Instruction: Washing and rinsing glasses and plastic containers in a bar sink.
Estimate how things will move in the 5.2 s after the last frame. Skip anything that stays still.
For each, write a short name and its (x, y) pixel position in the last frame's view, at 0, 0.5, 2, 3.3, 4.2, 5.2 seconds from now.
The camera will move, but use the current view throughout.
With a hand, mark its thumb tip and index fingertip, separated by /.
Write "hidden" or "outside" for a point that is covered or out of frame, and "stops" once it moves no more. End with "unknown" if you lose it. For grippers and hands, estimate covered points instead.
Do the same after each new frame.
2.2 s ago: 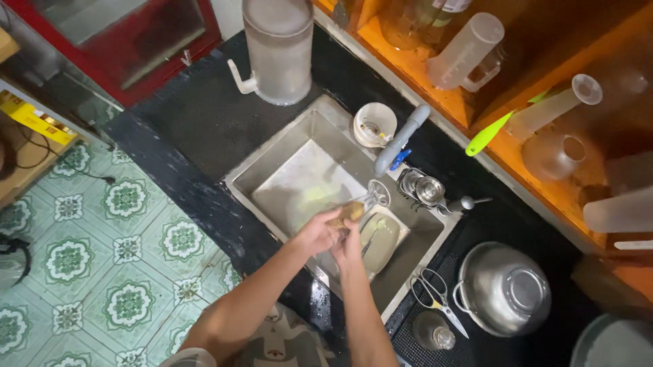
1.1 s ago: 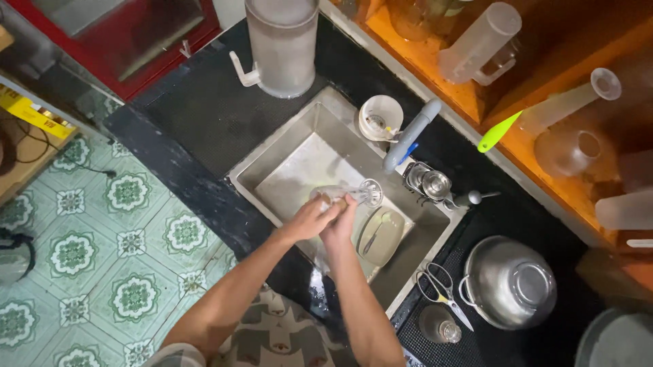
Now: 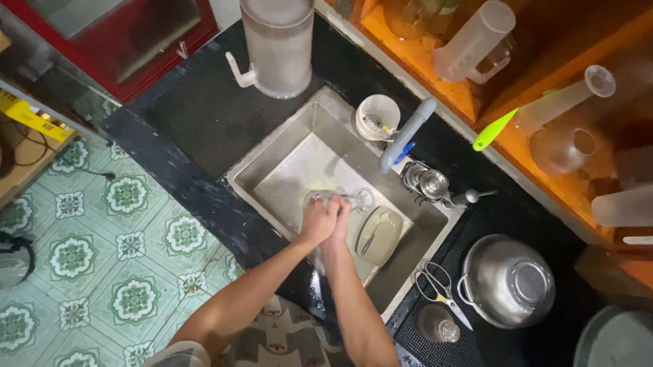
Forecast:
clear footed glass: (341, 200) (347, 214) (336, 231) (322, 233) (320, 214) (321, 196)
brown sponge: (328, 210) (329, 214) (324, 216) (312, 195) (310, 183) (295, 163)
left hand: (335, 198)/(330, 203) (321, 190)/(327, 201) (317, 227)/(333, 219) (323, 212)/(322, 209) (323, 199)/(314, 196) (314, 176)/(312, 176)
right hand: (344, 199)/(329, 197) (370, 205)/(367, 205) (368, 241)/(356, 224) (338, 244)/(337, 232) (335, 225)/(330, 206) (347, 200)/(333, 189)

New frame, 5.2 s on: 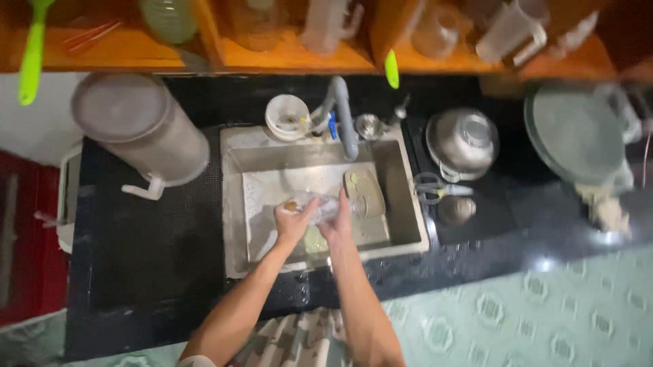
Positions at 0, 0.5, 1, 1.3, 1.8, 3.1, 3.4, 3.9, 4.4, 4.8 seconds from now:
clear footed glass: (323, 208) (328, 208) (327, 205) (334, 210) (327, 212) (319, 224) (335, 221) (340, 220) (349, 222) (338, 226)
brown sponge: (292, 206) (300, 209) (290, 205) (303, 210) (297, 211) (285, 211) (308, 214) (325, 221) (317, 226) (318, 230)
left hand: (316, 200)/(312, 202) (313, 204)/(316, 207) (312, 196)/(308, 202) (324, 216)/(319, 204) (298, 200)/(302, 201) (300, 209)/(303, 212) (324, 220)/(322, 223) (320, 215)/(328, 214) (328, 217)/(328, 217) (325, 243)/(334, 236)
right hand: (343, 192)/(326, 194) (345, 193)/(342, 193) (344, 196)/(341, 194) (360, 196)/(342, 197) (326, 205)/(328, 199) (336, 210)/(321, 204) (359, 208)/(336, 203) (357, 206)/(342, 208) (374, 211)/(351, 206) (363, 212)/(339, 211)

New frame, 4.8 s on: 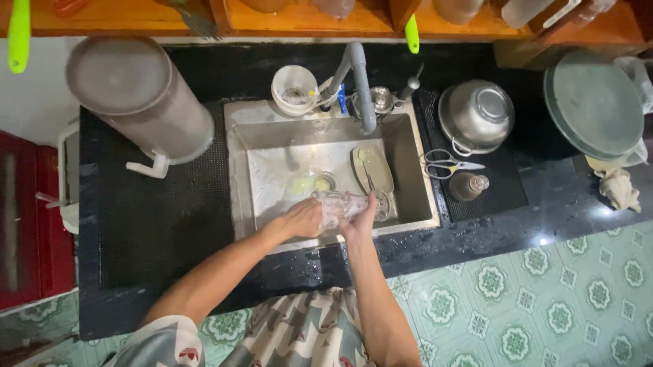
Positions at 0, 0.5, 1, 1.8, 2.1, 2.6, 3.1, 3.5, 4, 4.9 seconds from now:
clear footed glass: (345, 207) (354, 204) (355, 197) (331, 215) (337, 210) (317, 188) (301, 234) (301, 206) (293, 162) (275, 190)
brown sponge: (326, 211) (305, 202) hidden hidden hidden hidden hidden hidden (303, 164) (320, 181)
metal spoon: (367, 170) (367, 170) (367, 170) (367, 170) (367, 170) (367, 170) (367, 170) (367, 170) (367, 170) (336, 167)
left hand: (334, 225)/(342, 218) (320, 198)/(314, 197) (339, 199)/(342, 190) (318, 179)/(337, 195) (330, 220)/(339, 207) (309, 177)/(322, 184) (297, 211)/(291, 209) (297, 195)/(290, 192) (298, 160)/(302, 147) (303, 170)/(319, 168)
right hand: (372, 193)/(347, 192) (384, 191)/(363, 188) (358, 188)/(362, 182) (334, 219)/(329, 198) (352, 195)/(342, 185) (317, 195)/(327, 181) (298, 210)/(293, 217) (305, 191)/(296, 201) (325, 177)/(322, 182) (344, 184)/(345, 191)

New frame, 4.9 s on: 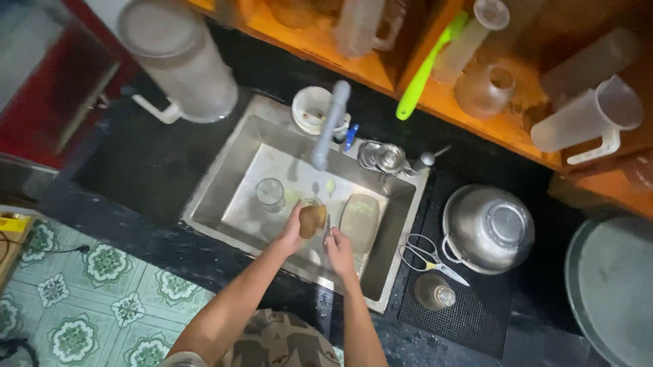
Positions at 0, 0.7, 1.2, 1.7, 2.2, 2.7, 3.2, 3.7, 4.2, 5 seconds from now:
brown sponge: (311, 219) (330, 211) (326, 205) (346, 218) (352, 229) (360, 230) (343, 241) (342, 245) (379, 236) (351, 221)
metal spoon: (329, 214) (326, 231) (333, 226) (336, 211) (340, 228) (365, 221) (338, 225) (332, 210) (344, 208) (344, 218)
left hand: (300, 201)/(318, 208) (326, 201)/(336, 202) (322, 197)/(318, 192) (343, 220)/(345, 221) (347, 244)/(342, 216) (343, 250)/(340, 258) (329, 224)/(335, 221) (331, 207)/(338, 216) (340, 216)/(343, 229) (340, 231)/(340, 238)
right hand: (329, 235)/(327, 242) (327, 250)/(327, 257) (345, 245)/(342, 257) (337, 239)/(331, 247) (347, 228)/(346, 231) (368, 226)/(366, 218) (342, 237)/(345, 229) (334, 251)/(345, 244) (399, 235)/(387, 222) (369, 229)/(364, 219)

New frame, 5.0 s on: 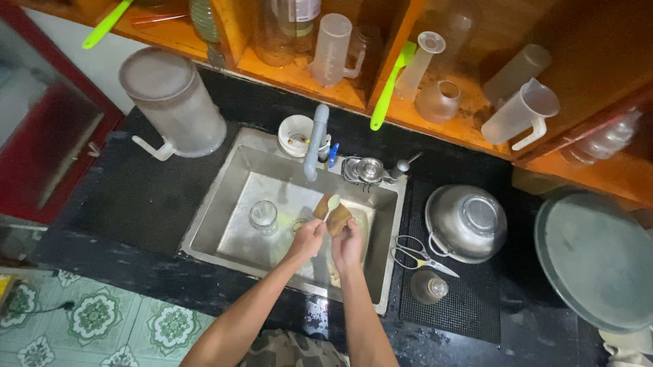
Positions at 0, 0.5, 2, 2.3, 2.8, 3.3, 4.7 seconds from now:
brown sponge: (334, 214) (334, 215) (331, 216) (338, 205) (372, 201) (340, 220) (316, 214)
metal spoon: (328, 214) (327, 225) (321, 226) (334, 210) (326, 221) (315, 212) (301, 212)
left hand: (325, 224)/(326, 232) (329, 234)/(332, 233) (318, 232)/(315, 242) (327, 220)/(323, 226) (320, 233)/(318, 242) (312, 228)/(313, 234) (291, 221)/(291, 217)
right hand: (351, 219)/(345, 211) (343, 221)/(340, 214) (326, 218)/(333, 211) (339, 204)/(350, 204) (373, 195)/(366, 206) (346, 214)/(332, 217) (315, 208)/(307, 208)

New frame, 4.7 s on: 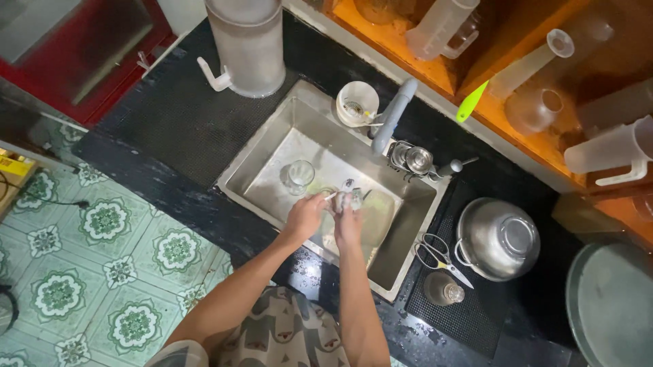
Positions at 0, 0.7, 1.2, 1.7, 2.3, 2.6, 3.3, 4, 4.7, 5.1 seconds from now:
brown sponge: (349, 201) (337, 182) (299, 181) (305, 193) (300, 208) (317, 218) (365, 256) (377, 251) (324, 213) (335, 220)
metal spoon: (335, 195) (296, 180) (280, 166) (262, 185) (268, 192) (289, 191) (287, 181) stops
beige oblong dish: (374, 218) (374, 218) (374, 218) (374, 218) (374, 218) (374, 218) (374, 218) (363, 229) (331, 212) (340, 217)
left hand: (324, 202)/(325, 198) (283, 190)/(286, 189) (274, 181)/(276, 183) (259, 190)/(262, 191) (273, 202)/(276, 193) (298, 205)/(300, 203) (346, 248)/(335, 239) (345, 240)/(342, 236) (309, 228)/(317, 224) (315, 218)/(316, 218)
right hand: (349, 195)/(340, 192) (346, 175)/(334, 171) (292, 174)/(295, 171) (295, 191)/(303, 181) (299, 202)/(299, 198) (318, 212)/(314, 210) (367, 250)/(365, 246) (373, 250)/(385, 250) (320, 214)/(327, 210) (331, 221)/(341, 219)

